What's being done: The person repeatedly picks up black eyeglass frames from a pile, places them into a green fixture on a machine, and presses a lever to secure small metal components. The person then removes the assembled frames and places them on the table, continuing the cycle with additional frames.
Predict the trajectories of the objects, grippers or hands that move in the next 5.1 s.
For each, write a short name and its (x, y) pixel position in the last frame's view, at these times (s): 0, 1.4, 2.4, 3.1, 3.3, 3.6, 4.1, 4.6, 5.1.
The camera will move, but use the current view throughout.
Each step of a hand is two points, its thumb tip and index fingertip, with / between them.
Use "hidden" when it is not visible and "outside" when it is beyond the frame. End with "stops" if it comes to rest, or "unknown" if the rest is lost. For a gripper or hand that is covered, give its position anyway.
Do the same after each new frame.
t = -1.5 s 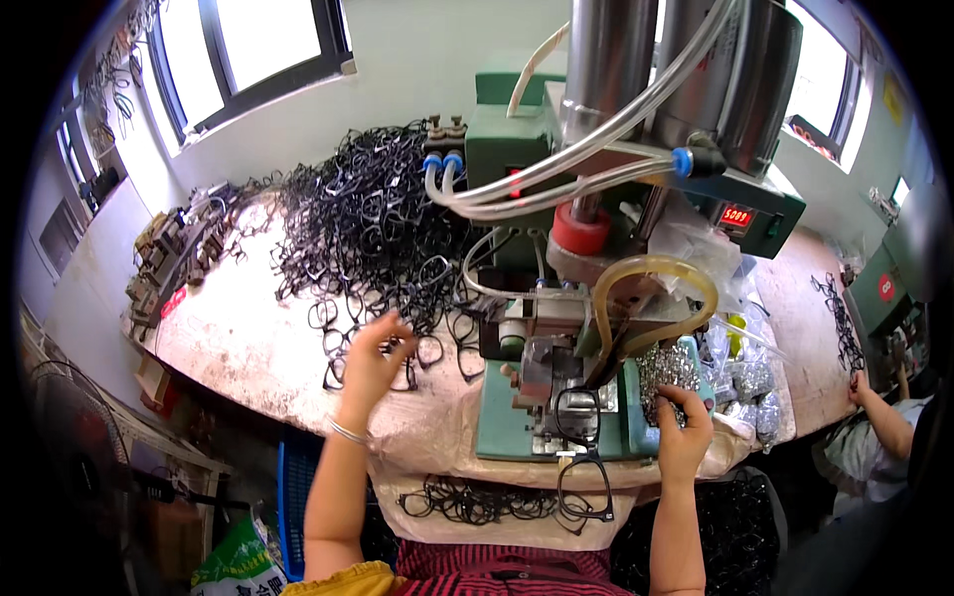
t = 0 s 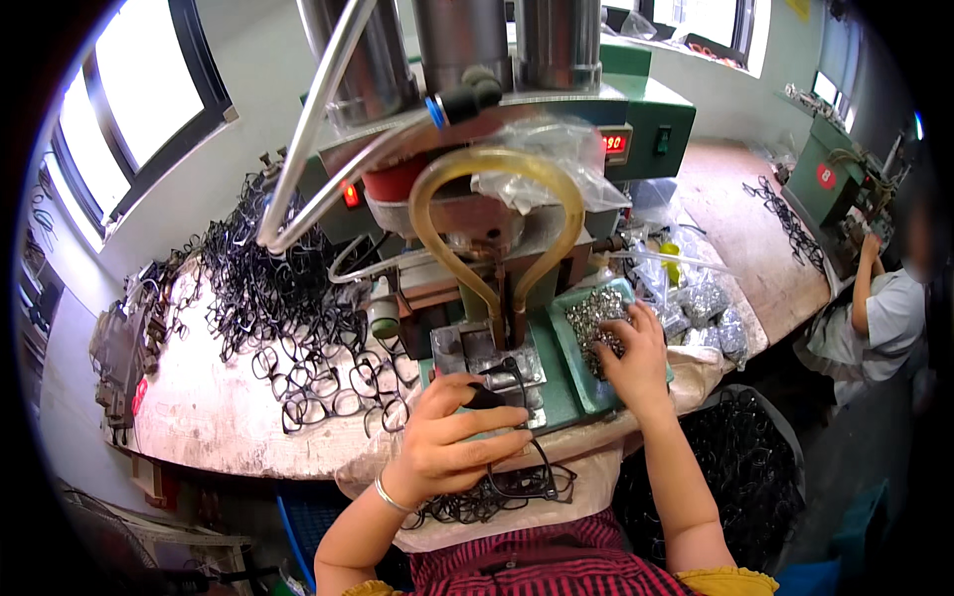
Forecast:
black eyeglass frame: (517, 425) (536, 437) (515, 430) (497, 446) stops
black eyeglass frame: hidden hidden hidden (273, 401) (273, 401) (290, 407) (326, 415) (327, 374) (515, 427)
left hand: (512, 446)/(522, 436) (426, 505)/(428, 485) (500, 465)/(518, 450) (278, 474)/(267, 466) (292, 390)/(288, 381) (306, 402)/(304, 396) (311, 395)/(321, 400) (309, 358)/(335, 336) (521, 414)/(534, 426)
right hand: (601, 346)/(608, 327) (637, 388)/(638, 379) (591, 348)/(594, 331) (649, 340)/(641, 331) (607, 310)/(604, 302) (632, 354)/(634, 344) (523, 346)/(534, 319) (507, 373)/(522, 321) (604, 345)/(611, 340)

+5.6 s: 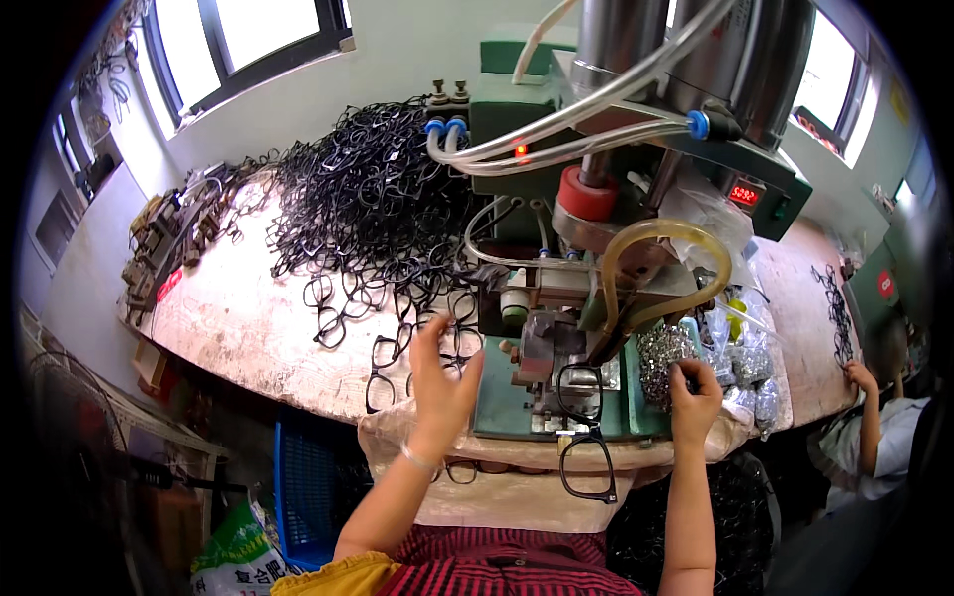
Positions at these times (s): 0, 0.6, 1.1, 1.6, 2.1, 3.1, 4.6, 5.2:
black eyeglass frame: (383, 372) (375, 371) (402, 358) (458, 328) (593, 428) (561, 434) (501, 481) (501, 481)
black eyeglass frame: hidden hidden hidden hidden hidden hidden (407, 328) (483, 366)
left hand: (482, 353)/(447, 316) (377, 392)/(385, 384) (397, 351)/(401, 353) (490, 338)/(496, 330) (568, 449)/(595, 432) (564, 455)/(585, 438) (406, 344)/(422, 330) (467, 367)/(485, 353)
right hand: (674, 372)/(677, 369) (680, 403)/(684, 395) (606, 350)/(627, 327) (594, 370)/(625, 319) (663, 380)/(671, 373) (693, 365)/(692, 362) (672, 391)/(677, 378) (593, 353)/(609, 329)

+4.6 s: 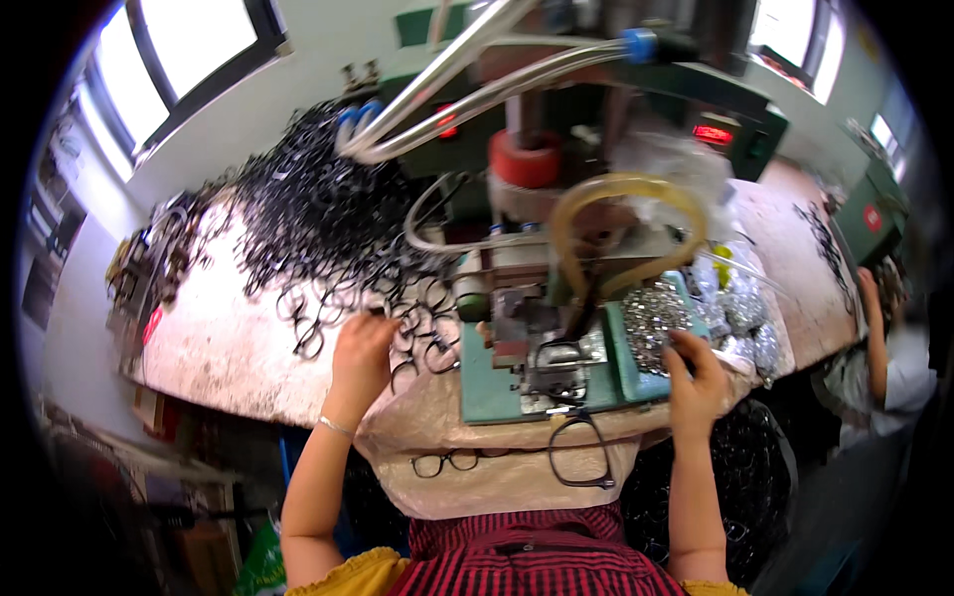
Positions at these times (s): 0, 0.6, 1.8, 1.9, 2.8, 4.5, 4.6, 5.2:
black eyeglass frame: (382, 325) (436, 376) (567, 419) (575, 421) stops
black eyeglass frame: hidden hidden hidden hidden hidden (352, 311) (352, 311) (384, 336)
left hand: (385, 340)/(398, 324) (422, 373)/(442, 354) (564, 419)/(584, 402) (488, 389)/(494, 368) (299, 302)/(294, 292) (369, 411)/(365, 401) (338, 394)/(335, 385) (393, 328)/(385, 337)
right hand: (668, 353)/(671, 339) (575, 327)/(589, 299) (667, 355)/(675, 346) (667, 346)/(673, 345) (660, 378)/(666, 366) (697, 338)/(695, 329) (694, 337)/(693, 328) (701, 389)/(702, 378)

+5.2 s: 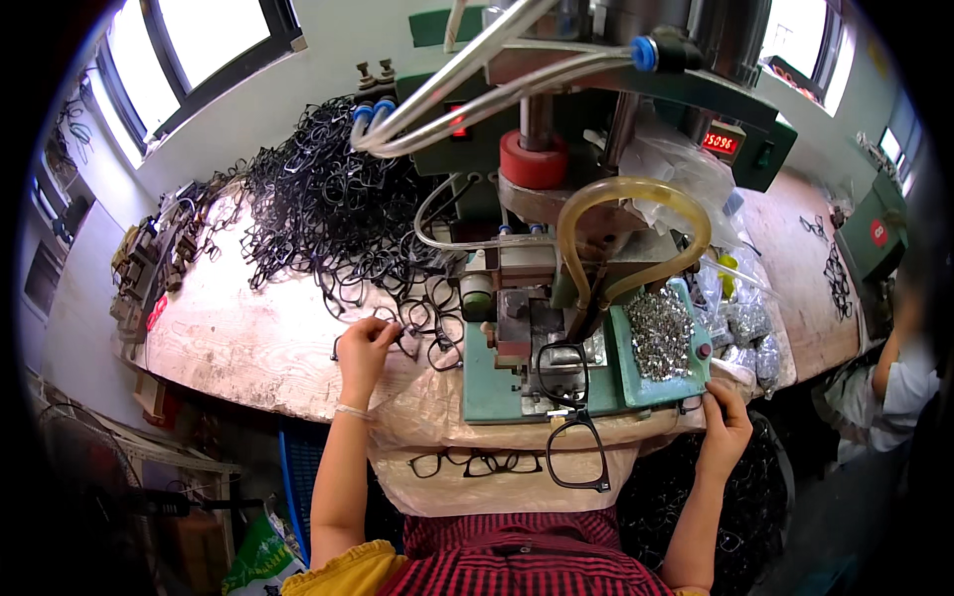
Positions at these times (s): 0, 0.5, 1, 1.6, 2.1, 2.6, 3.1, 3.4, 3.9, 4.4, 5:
black eyeglass frame: (388, 332) (412, 356) (498, 410) (571, 417) (568, 415) (568, 415) (568, 415) (568, 415) hidden hidden hidden
black eyeglass frame: hidden (368, 342) (368, 342) (368, 342) (367, 337) (385, 331) (394, 346) (438, 296) (576, 423) stops
left hand: (396, 325)/(388, 333) (389, 340)/(391, 339) (521, 392)/(532, 385) (514, 439)/(528, 422) (354, 325)/(342, 336) (383, 315)/(380, 319) (378, 357)/(372, 339) (435, 324)/(454, 307) (556, 430)/(584, 414) (401, 357)/(394, 327) (330, 297)/(340, 282)
right hand: (700, 396)/(702, 386) (586, 333)/(608, 292) (605, 352)/(612, 315) (660, 338)/(662, 329) (647, 326)/(649, 315) (660, 380)/(663, 367) (583, 334)/(607, 293) (578, 348)/(605, 296) (666, 382)/(676, 365) (662, 335)/(668, 331) (704, 394)/(710, 384)

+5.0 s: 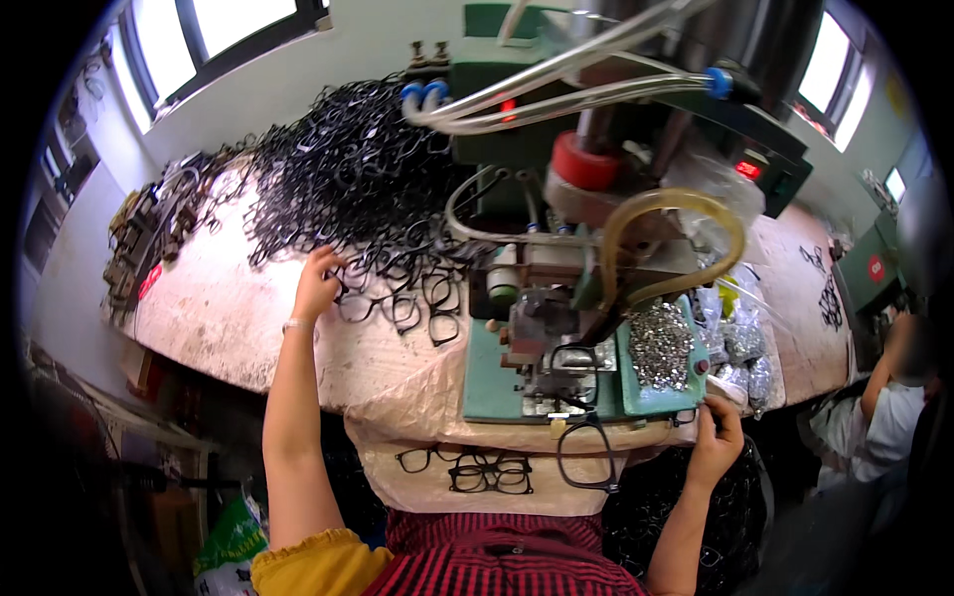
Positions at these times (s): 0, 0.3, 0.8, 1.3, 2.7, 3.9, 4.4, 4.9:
black eyeglass frame: (346, 291) (359, 308) (367, 304) (495, 436) (515, 490) stops
black eyeglass frame: hidden hidden hidden (391, 302) (385, 339) (596, 409) (580, 413) (581, 412)
left hand: (334, 282)/(345, 268) (361, 305)/(364, 284) (408, 331)/(394, 312) (519, 422)/(538, 416) (369, 350)/(376, 336) (577, 401)/(584, 423) (528, 421)/(538, 431) (382, 304)/(378, 292)
right hand: (698, 408)/(705, 399) (621, 351)/(629, 333) (588, 356)/(619, 297) (657, 374)/(671, 364) (691, 377)/(692, 369) (648, 351)/(648, 332) (636, 329)/(639, 314) (649, 328)/(652, 321)

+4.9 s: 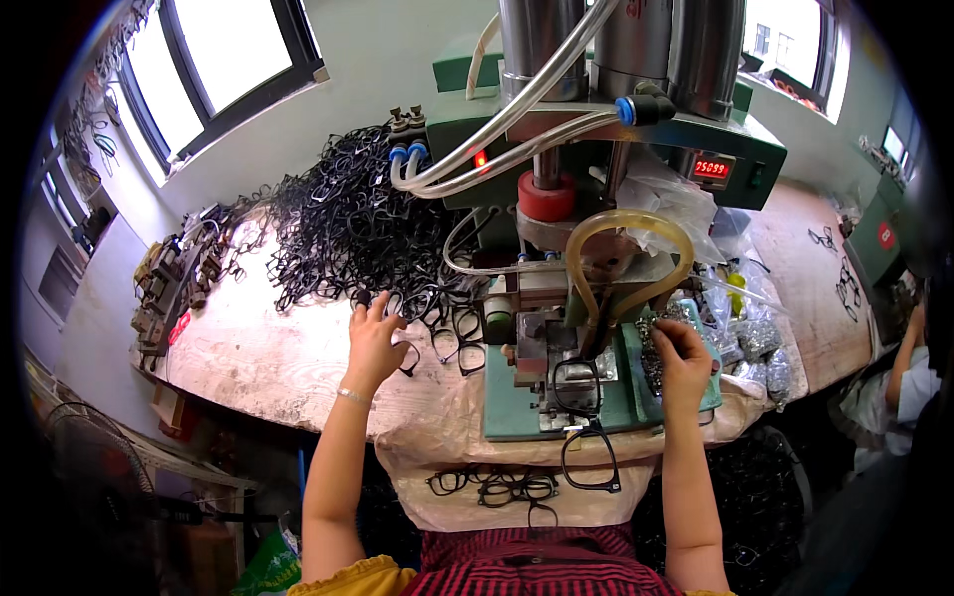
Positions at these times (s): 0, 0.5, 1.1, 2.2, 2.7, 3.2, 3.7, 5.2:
black eyeglass frame: (396, 346) (401, 334) (464, 303) (586, 426) (586, 426) (586, 426) (586, 426) hidden
black eyeglass frame: hidden hidden hidden (391, 342) (397, 332) (385, 344) (461, 426) (592, 423)
left hand: (403, 340)/(399, 330) (409, 336)/(410, 344) (451, 329)/(461, 314) (392, 356)/(391, 344) (417, 334)/(409, 334) (388, 330)/(390, 347) (517, 446)/(485, 435) (425, 339)/(406, 333)
right hand: (657, 338)/(660, 331) (648, 374)/(654, 362) (589, 357)/(612, 312) (702, 351)/(700, 347) (702, 387)/(703, 379) (605, 352)/(621, 325) (595, 377)/(616, 325) (675, 361)/(678, 353)

